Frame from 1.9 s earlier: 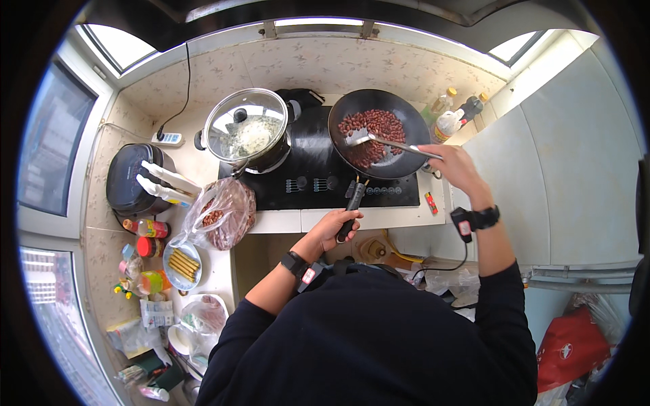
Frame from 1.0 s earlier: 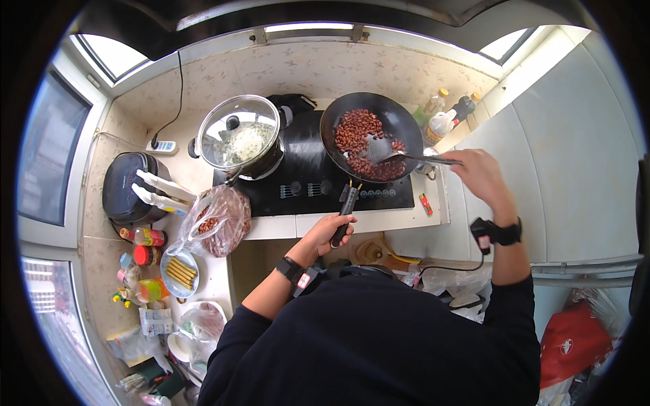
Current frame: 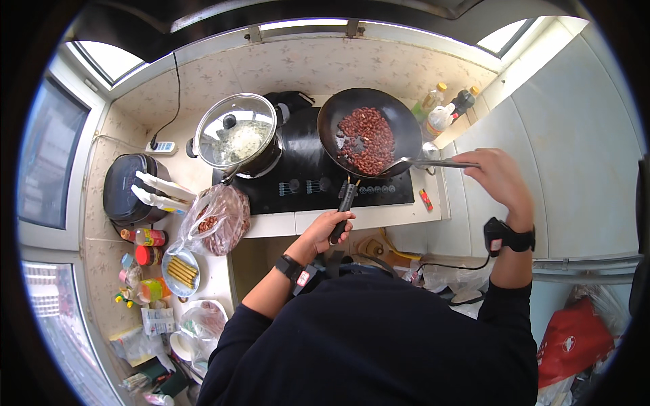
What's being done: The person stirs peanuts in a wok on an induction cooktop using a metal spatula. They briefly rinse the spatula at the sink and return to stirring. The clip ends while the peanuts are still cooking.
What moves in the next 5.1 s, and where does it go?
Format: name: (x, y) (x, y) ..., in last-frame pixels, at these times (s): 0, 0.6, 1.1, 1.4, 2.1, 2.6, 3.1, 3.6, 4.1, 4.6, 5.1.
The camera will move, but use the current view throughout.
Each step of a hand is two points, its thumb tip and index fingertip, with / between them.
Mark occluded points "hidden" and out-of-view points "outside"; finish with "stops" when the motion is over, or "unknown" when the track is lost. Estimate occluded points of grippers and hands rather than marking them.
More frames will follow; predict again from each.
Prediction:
metal spatula: (421, 162) (400, 149) (394, 114) (388, 147) (400, 145) (392, 116) (410, 161) (426, 142) (390, 140) (422, 152) (397, 133)
right hand: (463, 168)/(455, 158) (444, 163)/(437, 152) (417, 138)/(415, 125) (439, 159)/(428, 149) (440, 156)/(435, 145) (418, 142)/(415, 129) (451, 168)/(442, 157) (454, 146)/(453, 151) (412, 162)/(410, 148) (455, 154)/(451, 151) (424, 153)/(422, 141)

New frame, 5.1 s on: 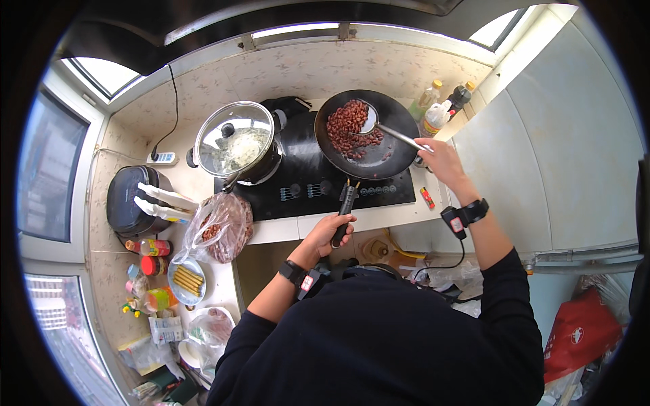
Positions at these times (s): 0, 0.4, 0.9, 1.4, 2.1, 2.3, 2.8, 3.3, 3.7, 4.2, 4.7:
metal spatula: (394, 133) (421, 154) (392, 139) (396, 118) (421, 157) (397, 150) (395, 153) (392, 117) (414, 156) (393, 116) (398, 157)
right hand: (422, 151)/(419, 140) (454, 151)/(452, 150) (426, 153)/(425, 146) (424, 128)/(420, 123) (470, 169)/(453, 159) (438, 165)/(425, 152) (444, 169)/(430, 158) (417, 144)/(411, 128) (465, 165)/(450, 158) (424, 143)/(415, 129) (444, 164)/(431, 153)

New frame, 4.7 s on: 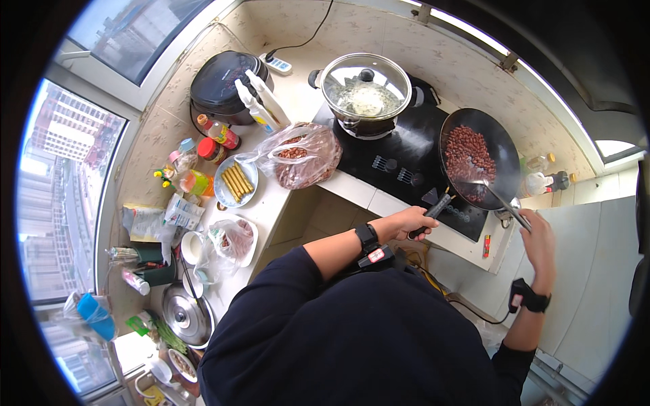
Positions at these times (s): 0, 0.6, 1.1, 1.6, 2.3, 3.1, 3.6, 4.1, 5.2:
metal spatula: (498, 197) (488, 171) (503, 179) (524, 180) (520, 183) (508, 194) (495, 180) (489, 173) (467, 176)
left hand: (437, 223)/(432, 224) (437, 223)/(432, 225) (434, 223)/(427, 226) (434, 223)/(428, 225) (433, 223)/(426, 225) (432, 222)/(427, 224) (436, 214)/(433, 218) (286, 160)/(271, 156) (332, 189)/(336, 181)
right hand: (528, 229)/(524, 212) (513, 207)/(511, 187) (524, 211)/(524, 198) (545, 207)/(543, 206) (544, 208)/(545, 204) (527, 220)/(519, 214) (518, 209)/(517, 199) (502, 214)/(505, 197) (459, 217)/(469, 195)

